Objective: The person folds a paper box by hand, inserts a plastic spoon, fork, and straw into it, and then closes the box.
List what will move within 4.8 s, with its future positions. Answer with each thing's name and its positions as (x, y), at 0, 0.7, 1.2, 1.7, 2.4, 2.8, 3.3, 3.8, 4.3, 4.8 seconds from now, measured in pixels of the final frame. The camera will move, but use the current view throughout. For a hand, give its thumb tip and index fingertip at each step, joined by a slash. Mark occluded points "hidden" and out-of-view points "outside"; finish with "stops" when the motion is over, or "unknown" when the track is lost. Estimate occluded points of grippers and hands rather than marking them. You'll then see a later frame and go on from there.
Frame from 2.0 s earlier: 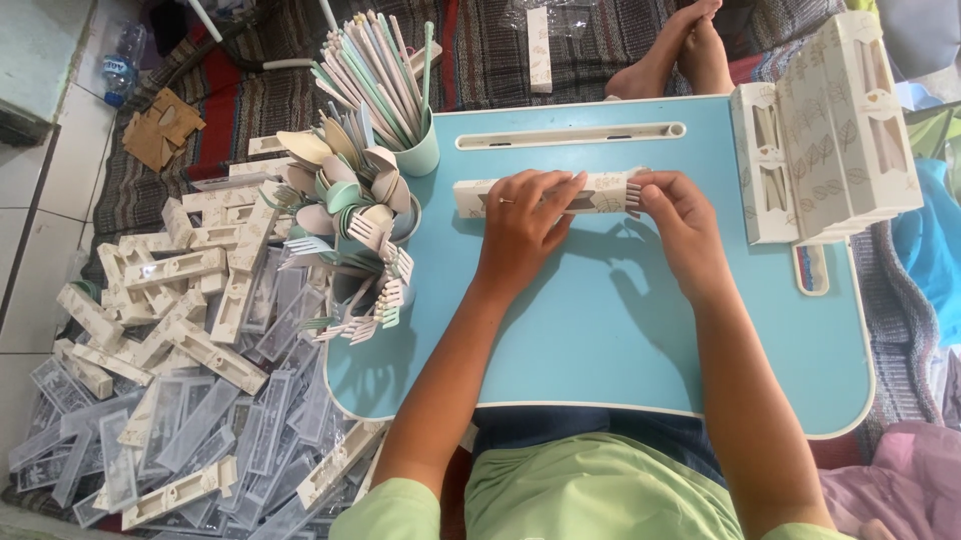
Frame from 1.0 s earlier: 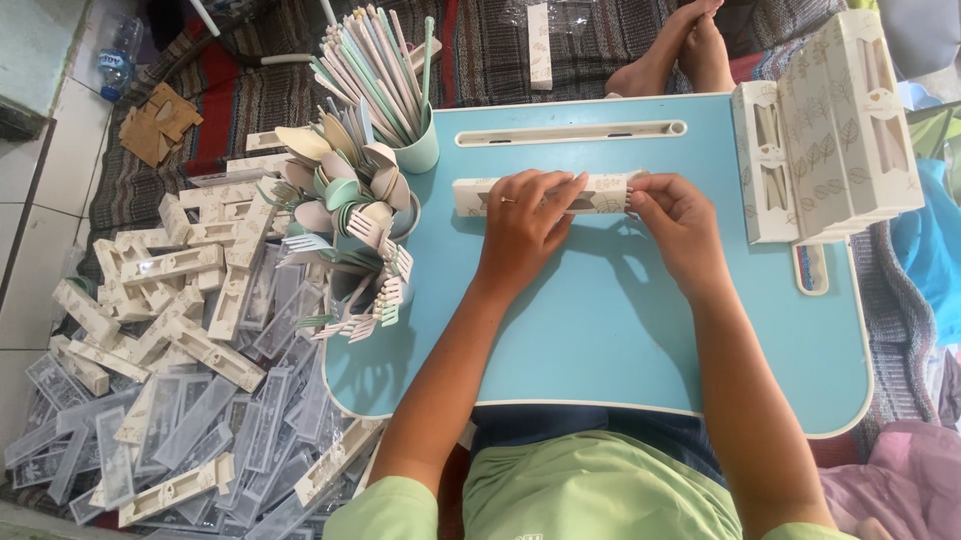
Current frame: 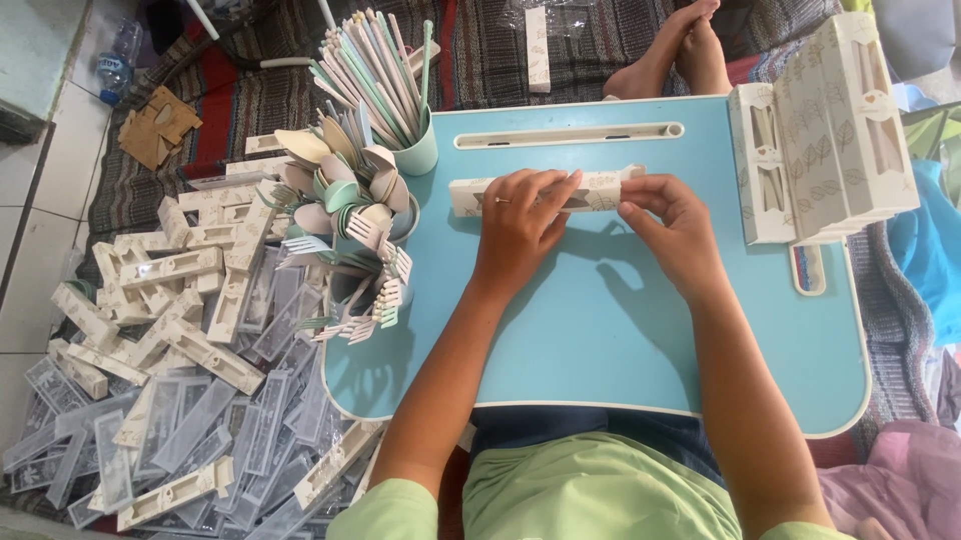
right hand: (623, 208)/(624, 189) (613, 216)/(616, 195) (614, 209)/(616, 195) (606, 208)/(622, 198) stops

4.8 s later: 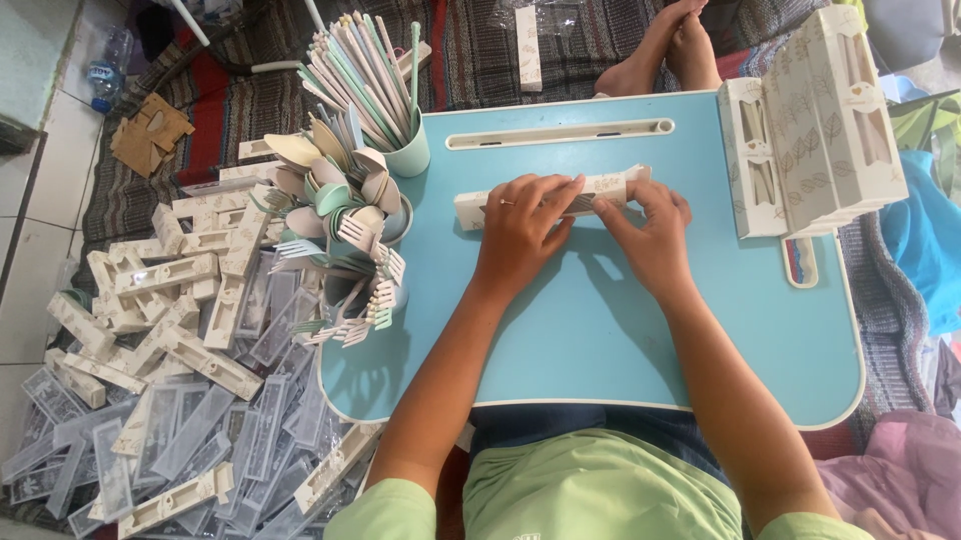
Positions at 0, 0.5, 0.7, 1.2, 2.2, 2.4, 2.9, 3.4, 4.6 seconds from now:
white leaf-print paper box with window: (545, 199) (595, 202) (601, 205) (520, 156) (522, 161) (522, 162) (530, 160) stops
left hand: (568, 220)/(582, 177) (573, 220)/(569, 174) (580, 231)/(574, 190) (517, 176)/(519, 163) (516, 179)/(524, 168) (515, 180)/(525, 166) (515, 174)/(525, 160) (519, 176)/(529, 162) (519, 168)/(530, 155)
right hand: (598, 208)/(605, 203) (666, 174)/(674, 153) (667, 170)/(675, 150) (594, 238)/(598, 194) (596, 238)/(597, 194) (598, 214)/(600, 180) (448, 160)/(431, 137) (424, 154)/(399, 134) (418, 157)/(399, 137)

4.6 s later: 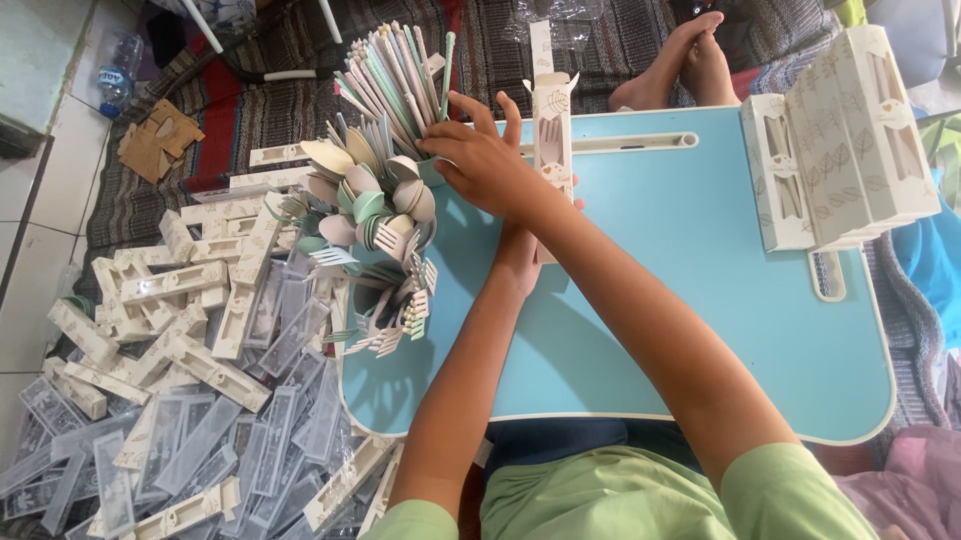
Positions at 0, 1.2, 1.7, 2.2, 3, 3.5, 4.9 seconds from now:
white leaf-print paper box with window: (553, 168) (556, 205) (548, 174) (548, 176) (547, 177) (547, 179) (583, 171)
pale pink plastic straw: (425, 123) (457, 47) (693, 75) (734, 172) (717, 198) (724, 205) (776, 171)
left hand: (541, 182)/(548, 168) (547, 188)/(553, 181) (544, 192)/(551, 180) (543, 193)/(550, 181) (546, 195)/(551, 184) (546, 195)/(551, 183) (548, 203)/(542, 184)
right hand: (439, 168)/(420, 148) (496, 86)/(447, 64) (659, 110)/(675, 54) (713, 179)/(706, 165) (713, 184)/(703, 174) (731, 184)/(717, 176) (842, 169)/(847, 157)

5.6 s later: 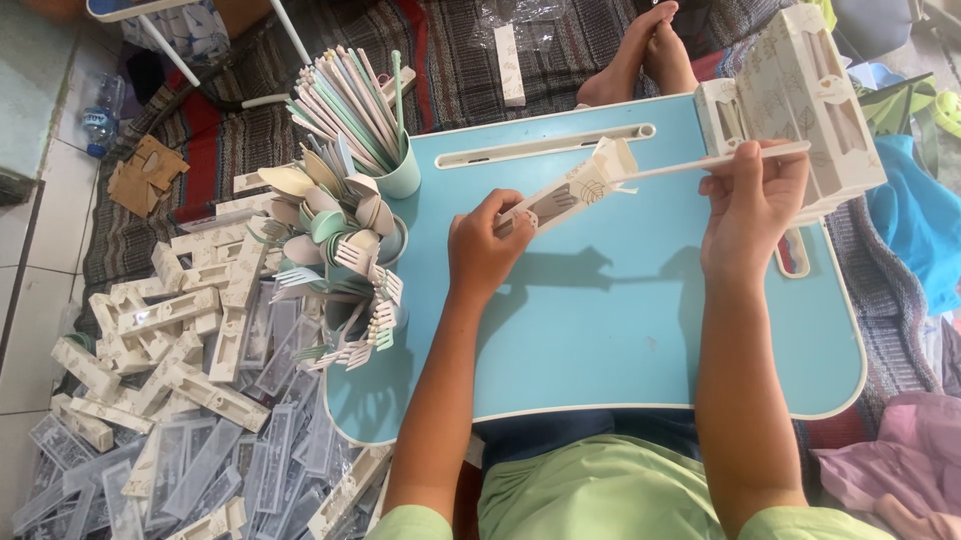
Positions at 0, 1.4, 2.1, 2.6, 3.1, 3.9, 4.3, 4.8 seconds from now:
white leaf-print paper box with window: (559, 198) (560, 204) (562, 222) (561, 219) stops
pale pink plastic straw: (709, 162) (687, 168) (660, 179) (653, 178) (654, 178) (650, 174) (642, 174) (639, 174)
left hand: (526, 218)/(523, 208) (535, 220)/(528, 211) (547, 229)/(541, 214) (563, 247)/(552, 201) (559, 243)/(548, 197) stops
right hand: (754, 143)/(760, 147) (720, 149)/(735, 152) (671, 165)/(691, 155) (663, 165)/(705, 140) (684, 163)/(682, 138) (686, 165)/(699, 155) (658, 171)/(673, 161) (651, 175)/(662, 165)

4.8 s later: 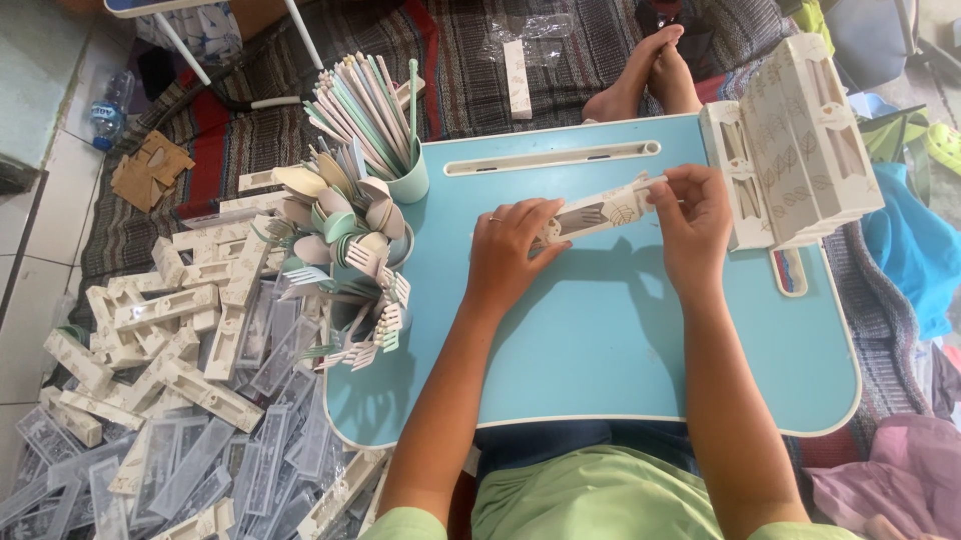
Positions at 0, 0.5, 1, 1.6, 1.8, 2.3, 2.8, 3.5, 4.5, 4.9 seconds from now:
right hand: (658, 186)/(670, 176) (658, 185)/(665, 175) (676, 181)/(681, 172) (650, 188)/(654, 180) (651, 188)/(656, 178) (641, 193)/(648, 188) (647, 197)/(646, 190) (650, 197)/(648, 193) (643, 198)/(632, 193) (637, 199)/(629, 196)

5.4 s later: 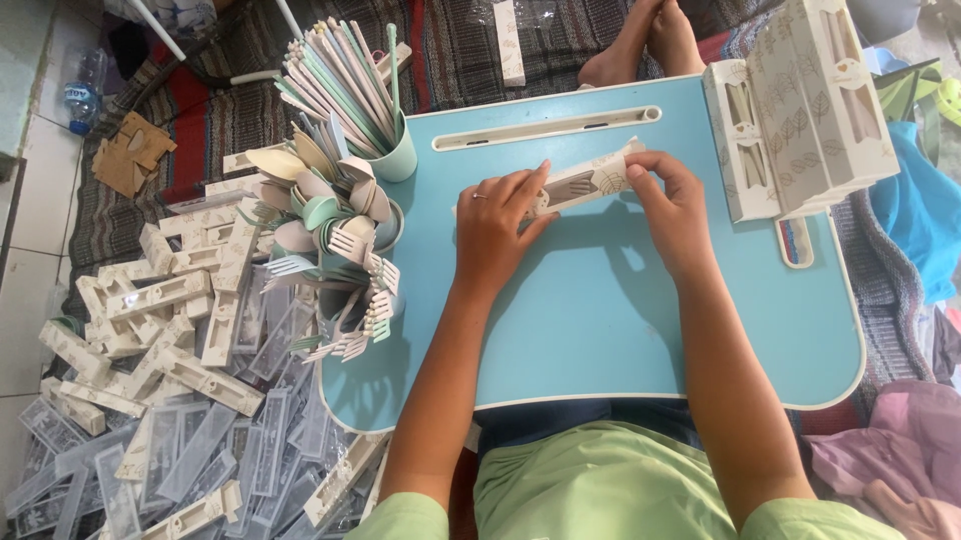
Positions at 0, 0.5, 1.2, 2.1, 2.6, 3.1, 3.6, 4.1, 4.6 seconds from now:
white leaf-print paper box with window: (547, 192) (545, 194) (543, 197) (552, 206) (561, 197) (564, 198) (564, 199) (553, 207) (545, 205)
pale pink plastic straw: hidden hidden hidden hidden hidden (386, 91) (375, 73) (412, 24) (637, 215)
left hand: (555, 220)/(547, 165) (554, 221)/(544, 165) (554, 220)/(540, 164) (558, 227)/(539, 199) (544, 211)/(532, 214) (553, 211)/(535, 196) (549, 210)/(532, 213) (561, 229)/(547, 184) (553, 228)/(539, 182)
right hand: (633, 170)/(622, 166) (630, 171)/(621, 166) (612, 181)/(618, 163) (452, 143)/(444, 115) (382, 70)/(378, 44) (376, 73)/(386, 64) (368, 60)/(378, 55) outside (643, 213)/(646, 207)

